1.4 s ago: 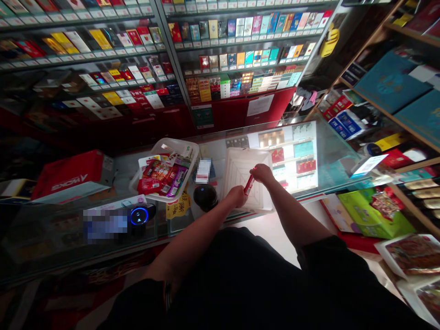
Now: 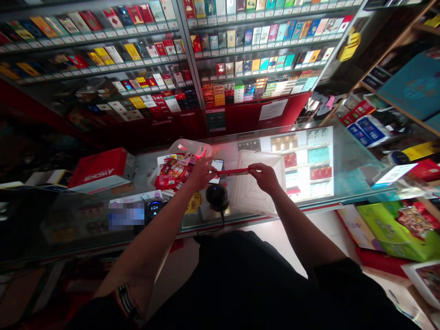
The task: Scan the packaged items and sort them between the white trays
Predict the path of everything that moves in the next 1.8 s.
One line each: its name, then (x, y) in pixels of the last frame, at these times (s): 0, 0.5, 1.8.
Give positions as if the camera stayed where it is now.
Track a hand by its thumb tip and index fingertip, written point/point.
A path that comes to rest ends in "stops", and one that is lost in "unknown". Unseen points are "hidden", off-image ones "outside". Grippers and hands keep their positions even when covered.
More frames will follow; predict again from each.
thin red snack stick: (232, 171) (222, 174) (183, 177)
left hand: (215, 173)/(218, 174) (206, 178)/(208, 178) (171, 190)/(173, 191)
right hand: (250, 170)/(248, 170) (239, 172)/(237, 172) (192, 163)/(191, 166)

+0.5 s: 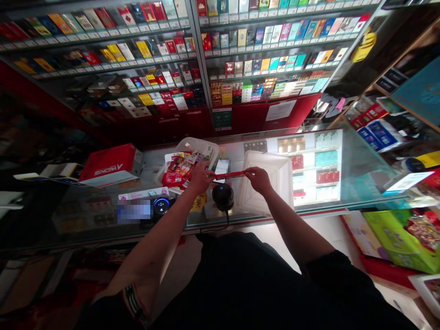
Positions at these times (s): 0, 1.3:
thin red snack stick: (229, 174) (190, 175)
left hand: (213, 177)/(215, 177) (178, 188)/(180, 188)
right hand: (246, 172)/(244, 173) (200, 162)/(198, 165)

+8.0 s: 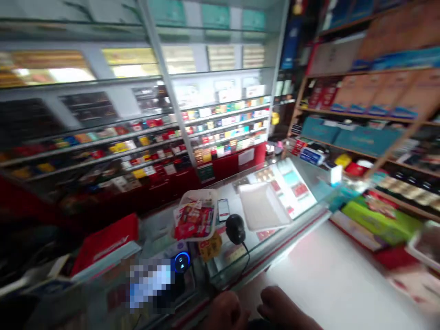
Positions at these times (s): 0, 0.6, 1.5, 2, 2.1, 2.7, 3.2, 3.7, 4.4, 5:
dark red snack packet: hidden hidden hidden hidden hidden hidden hidden (195, 211) (213, 196) (230, 195)
left hand: (244, 313)/(234, 320) (249, 299)/(239, 309) (269, 295)/(266, 307) (224, 235)/(221, 245) (210, 224)/(208, 231) (197, 226)/(202, 210) (197, 222)/(202, 210) (198, 217)/(202, 215) (208, 197)/(209, 200) (224, 205)/(225, 205)
right hand: (264, 311)/(270, 315) (273, 299)/(279, 303) (291, 295)/(299, 297) (261, 249)/(266, 252) (253, 241)/(258, 244) (233, 227)/(237, 229) (232, 227)/(237, 228) (230, 221)/(235, 222) (226, 197)/(225, 195) (235, 194)/(232, 193)

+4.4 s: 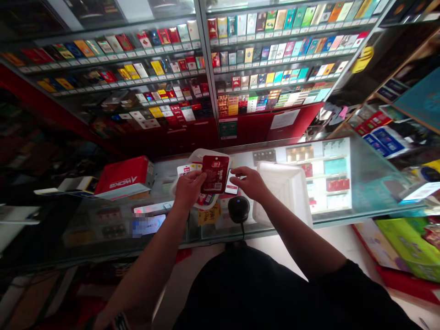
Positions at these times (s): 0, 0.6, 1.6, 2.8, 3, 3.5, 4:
dark red snack packet: (214, 173) (238, 180) (240, 185) (246, 185) (246, 185) (263, 183) (288, 193)
left hand: (207, 174)/(209, 175) (225, 186)/(228, 185) (225, 190)/(228, 189) (228, 188)/(232, 186) (228, 189)/(230, 188) (245, 186)/(245, 186) (279, 203)/(279, 206)
right hand: (230, 179)/(230, 175) (243, 179)/(241, 174) (247, 184)/(244, 182) (259, 183)/(256, 183) (258, 183)/(255, 183) (273, 180)/(271, 178) (293, 180)/(291, 180)

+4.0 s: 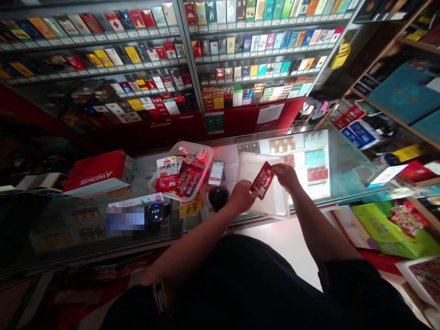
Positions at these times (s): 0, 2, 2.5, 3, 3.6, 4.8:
dark red snack packet: (263, 180) (259, 194) stops
white and red snack pouch: (168, 173) hidden (167, 170) (177, 159) (200, 166) (229, 162)
left hand: (257, 191)/(257, 194) (161, 183)/(160, 185) (159, 175)/(162, 178) unknown

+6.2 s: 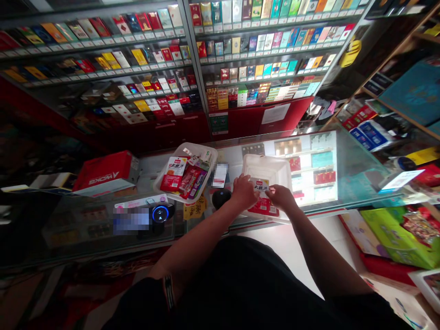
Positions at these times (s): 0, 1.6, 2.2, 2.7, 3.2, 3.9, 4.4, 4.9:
thin red snack stick: hidden (187, 182) (182, 179) (196, 174) (204, 175) (210, 179) (209, 182) (219, 177)
left hand: (259, 192)/(255, 186) (185, 196)/(184, 191) (185, 182)/(178, 176) (192, 182)/(191, 179) (196, 179)/(196, 180) (198, 178)/(197, 178) (194, 183)/(197, 182) (204, 179)/(206, 178)
right hand: (267, 191)/(267, 190) (193, 183)/(189, 182) (185, 178)/(182, 176) (196, 169)/(199, 167) (217, 162)/(217, 165) (227, 176)/(226, 177) (226, 179)/(225, 181) (236, 175)/(234, 176)

